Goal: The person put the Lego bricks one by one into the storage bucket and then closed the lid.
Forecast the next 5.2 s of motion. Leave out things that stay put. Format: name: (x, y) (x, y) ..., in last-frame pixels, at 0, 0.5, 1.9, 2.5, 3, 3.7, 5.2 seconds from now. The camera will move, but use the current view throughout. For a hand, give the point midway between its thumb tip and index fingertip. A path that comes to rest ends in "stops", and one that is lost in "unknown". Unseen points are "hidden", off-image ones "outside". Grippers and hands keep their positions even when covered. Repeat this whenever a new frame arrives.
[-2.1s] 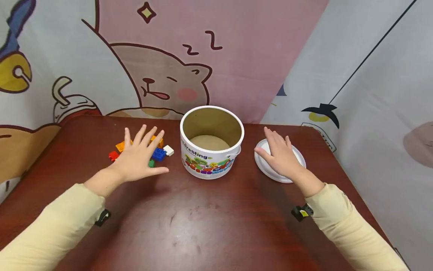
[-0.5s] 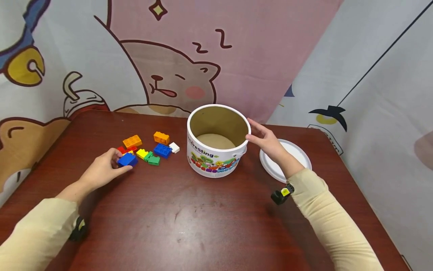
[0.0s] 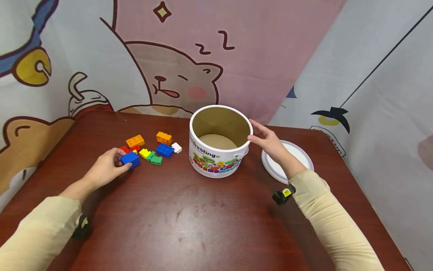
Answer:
large blue brick: (131, 160) (133, 152) (181, 114) (213, 117) (221, 138) stops
left hand: (131, 162) (134, 153) (183, 111) (215, 113) (221, 113) (144, 124) (130, 151)

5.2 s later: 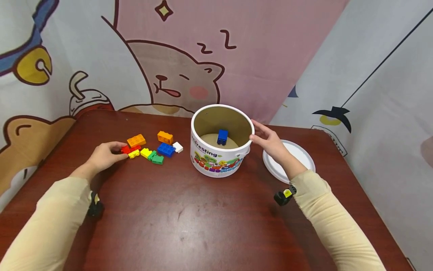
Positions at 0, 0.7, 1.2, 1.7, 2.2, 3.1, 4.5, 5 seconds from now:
tall red brick: (126, 150) (128, 134) (142, 121) (163, 111) (190, 106) hidden hidden hidden
left hand: (131, 151) (134, 134) (149, 120) (170, 110) (197, 104) (220, 114) (141, 137) (139, 139)

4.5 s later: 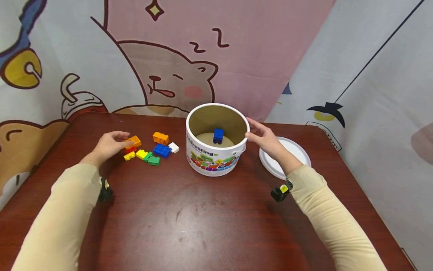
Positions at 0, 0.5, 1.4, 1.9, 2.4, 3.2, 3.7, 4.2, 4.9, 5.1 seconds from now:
wide orange brick: (133, 142) (131, 141) (153, 115) (182, 105) (211, 110) (227, 139) stops
left hand: (136, 138) (134, 140) (156, 113) (185, 102) (214, 107) (213, 108) (162, 114) (134, 140) (130, 157) (132, 158)

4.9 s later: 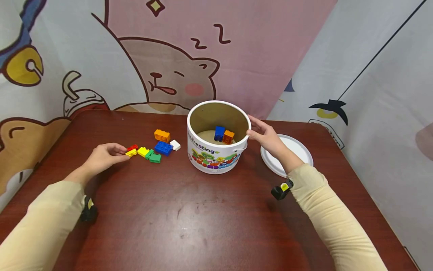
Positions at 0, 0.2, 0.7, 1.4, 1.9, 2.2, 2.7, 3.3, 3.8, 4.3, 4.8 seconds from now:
small yellow brick: (131, 153) (131, 153) (130, 152) (136, 134) (149, 119) (166, 110) (199, 111) hidden hidden hidden hidden
left hand: (132, 155) (133, 156) (132, 154) (137, 137) (151, 119) (167, 111) (199, 110) (211, 110) (156, 123) (134, 139) (137, 148)

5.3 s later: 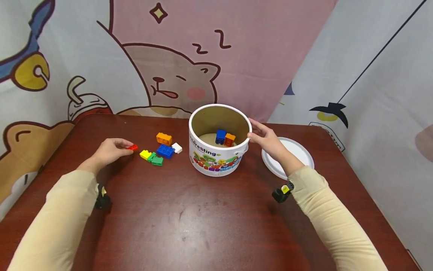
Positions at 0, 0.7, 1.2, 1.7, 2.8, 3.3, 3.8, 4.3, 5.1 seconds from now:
flat red brick: (133, 148) (138, 131) (151, 120) (180, 114) hidden hidden hidden hidden hidden
left hand: (138, 149) (142, 132) (155, 120) (184, 114) (225, 117) (175, 114) (152, 138) (152, 153) (152, 149)

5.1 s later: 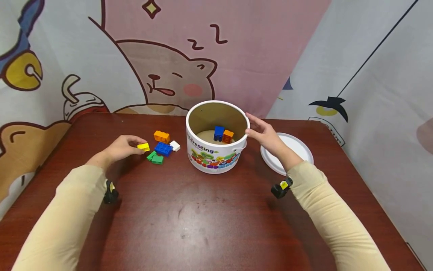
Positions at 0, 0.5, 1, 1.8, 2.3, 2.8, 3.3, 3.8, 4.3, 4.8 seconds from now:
small yellow brick: (143, 147) (145, 133) (155, 118) (183, 109) (202, 113) (206, 139) stops
left hand: (149, 148) (152, 133) (162, 118) (191, 110) (209, 112) (204, 115) (163, 121) (147, 144) (154, 152) (156, 155)

